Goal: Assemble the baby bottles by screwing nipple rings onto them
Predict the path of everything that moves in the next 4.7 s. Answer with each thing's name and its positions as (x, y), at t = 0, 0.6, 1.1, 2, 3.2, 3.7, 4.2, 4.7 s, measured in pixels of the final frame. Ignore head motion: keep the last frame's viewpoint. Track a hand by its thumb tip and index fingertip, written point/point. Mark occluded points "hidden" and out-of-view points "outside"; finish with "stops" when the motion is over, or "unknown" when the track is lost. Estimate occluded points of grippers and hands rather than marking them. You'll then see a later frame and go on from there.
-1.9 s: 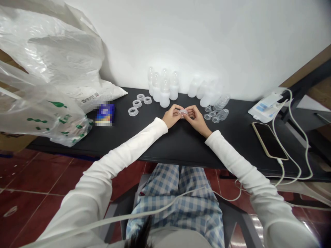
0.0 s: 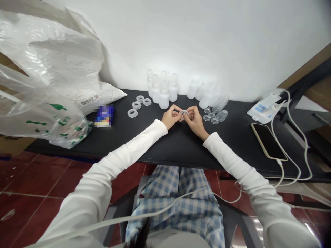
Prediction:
translucent screw ring: (184, 114) (183, 115) (182, 115) (203, 103) (193, 107) (188, 112) (190, 110) (193, 111)
clear silicone nipple: (183, 116) (183, 117) (183, 116) (207, 105) (199, 108) (193, 112) (196, 110) (198, 111)
frosted baby bottle body: (191, 91) (191, 91) (191, 91) (191, 91) (179, 107) (176, 112) (177, 110) (179, 108)
left hand: (185, 114)/(180, 112) (186, 115)/(181, 113) (184, 114)/(181, 110) (194, 97)/(188, 93) (178, 113)/(174, 104) (170, 101)/(170, 112) (173, 101)/(171, 109) (177, 107)/(174, 102)
right hand: (182, 113)/(187, 112) (184, 112)/(188, 113) (185, 112)/(183, 112) (204, 102)/(207, 100) (195, 109)/(196, 108) (192, 113)/(189, 115) (193, 112)/(193, 105) (197, 109)/(193, 105)

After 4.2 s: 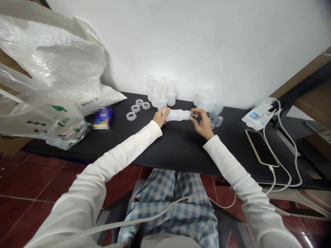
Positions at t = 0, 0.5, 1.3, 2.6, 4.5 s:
translucent screw ring: (187, 115) (190, 116) (192, 118) (182, 109) (115, 66)
clear silicone nipple: (193, 115) (194, 117) (197, 120) (188, 108) (110, 60)
frosted baby bottle body: (175, 115) (176, 113) (178, 115) (168, 110) (126, 79)
clear bottle cap: (220, 106) (220, 106) (220, 106) (226, 109) (110, 60)
left hand: (171, 106)/(169, 114) (174, 112)/(172, 107) (176, 120)/(176, 107) (167, 104)/(161, 109) (136, 83)/(126, 81)
right hand: (190, 117)/(190, 111) (193, 115)/(190, 110) (191, 117)/(192, 121) (228, 100)/(228, 101) (196, 114)/(196, 116)

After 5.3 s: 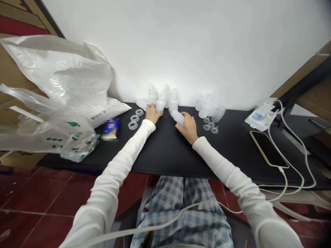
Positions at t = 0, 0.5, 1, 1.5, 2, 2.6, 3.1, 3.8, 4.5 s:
capped baby bottle: (177, 116) (175, 107) (172, 106) stops
capped baby bottle: (142, 103) (144, 103) (145, 109) (153, 98) (153, 101) stops
translucent screw ring: (154, 126) (154, 126) (154, 126) (154, 126) (154, 127) (182, 116) (184, 119) (183, 122) (184, 122)
clear silicone nipple: (206, 127) (206, 127) (206, 127) (206, 127) (205, 125) (189, 122) (185, 119) (184, 120) (184, 121)
left hand: (161, 111)/(156, 107) (151, 100)/(142, 100) (149, 106)/(139, 102) (157, 110)/(150, 102) (159, 127)/(153, 120) (180, 112)/(180, 115) (185, 117)/(182, 117) (186, 120)/(183, 119) (185, 123)/(181, 119)
right hand: (179, 123)/(182, 114) (171, 117)/(176, 109) (169, 113)/(175, 110) (187, 121)/(188, 122) (204, 128)/(202, 126) (192, 119)/(189, 118) (186, 117)/(187, 115) (183, 118)/(185, 120) (183, 120)/(185, 120)

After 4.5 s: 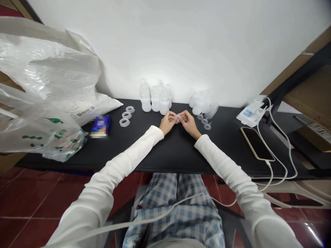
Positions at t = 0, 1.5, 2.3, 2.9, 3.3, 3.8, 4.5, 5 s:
translucent screw ring: (177, 118) (178, 117) (178, 115) (199, 112) (206, 109) (188, 111) (176, 117) (176, 117)
clear silicone nipple: (177, 118) (178, 118) (178, 115) (201, 113) (209, 111) (193, 111) (181, 118) (181, 117)
frosted baby bottle body: (193, 101) (193, 101) (193, 101) (193, 101) (194, 100) (175, 117) (165, 117) (164, 118)
left hand: (178, 119)/(175, 116) (178, 119)/(175, 116) (179, 115)/(175, 114) (189, 114)/(185, 108) (202, 108)/(195, 103) (177, 124)/(173, 114) (169, 122)/(168, 109) (168, 118)/(166, 115)
right hand: (177, 117)/(179, 116) (175, 117)/(179, 116) (178, 115)/(182, 111) (196, 107)/(199, 108) (205, 107)/(208, 105) (192, 109)/(193, 109) (179, 120)/(179, 117) (181, 119)/(179, 121)

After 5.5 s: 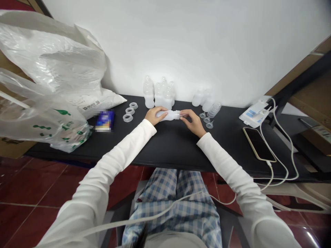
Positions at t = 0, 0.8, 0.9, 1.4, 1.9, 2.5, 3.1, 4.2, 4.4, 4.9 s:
left hand: (168, 112)/(167, 112) (170, 116)/(168, 109) (170, 116)/(168, 110) (167, 114)/(167, 110) (172, 124)/(170, 110) (172, 123)/(173, 110) stops
right hand: (180, 118)/(179, 114) (181, 119)/(177, 113) (182, 118)/(176, 113) (178, 121)/(177, 115) (180, 118)/(180, 119) (178, 121)/(179, 114) (179, 120)/(180, 115) (182, 118)/(184, 114) (207, 103)/(208, 99) (217, 105)/(221, 103)

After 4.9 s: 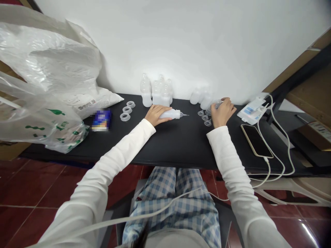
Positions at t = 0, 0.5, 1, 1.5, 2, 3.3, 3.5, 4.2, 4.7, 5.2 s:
translucent screw ring: (178, 114) (177, 114) (178, 112) (181, 119) (183, 120) (183, 120) (181, 118) (152, 97) stops
clear silicone nipple: (184, 114) (183, 114) (183, 112) (186, 119) (188, 119) hidden hidden (153, 91) stops
frosted baby bottle body: (167, 114) (167, 113) (167, 113) (170, 120) (173, 120) (175, 120) (173, 118) (152, 105) stops
clear bottle cap: (218, 105) (203, 107) (185, 112) (186, 119) (187, 119) (186, 119) (185, 118) (153, 90) stops
left hand: (171, 119)/(170, 109) (171, 118)/(170, 109) (171, 117)/(170, 108) (174, 118)/(173, 117) (179, 125)/(175, 117) (179, 127)/(177, 115) (177, 123)/(174, 111) (156, 105)/(147, 100) (154, 109)/(147, 99) (138, 110)/(130, 101)
right hand: (215, 103)/(219, 100) (205, 104)/(206, 100) (189, 107)/(189, 109) (188, 114)/(184, 115) (190, 111)/(186, 116) (186, 109)/(184, 117) (184, 110)/(182, 112) (192, 112)/(192, 112) (191, 115)/(193, 114) (198, 117)/(194, 111)

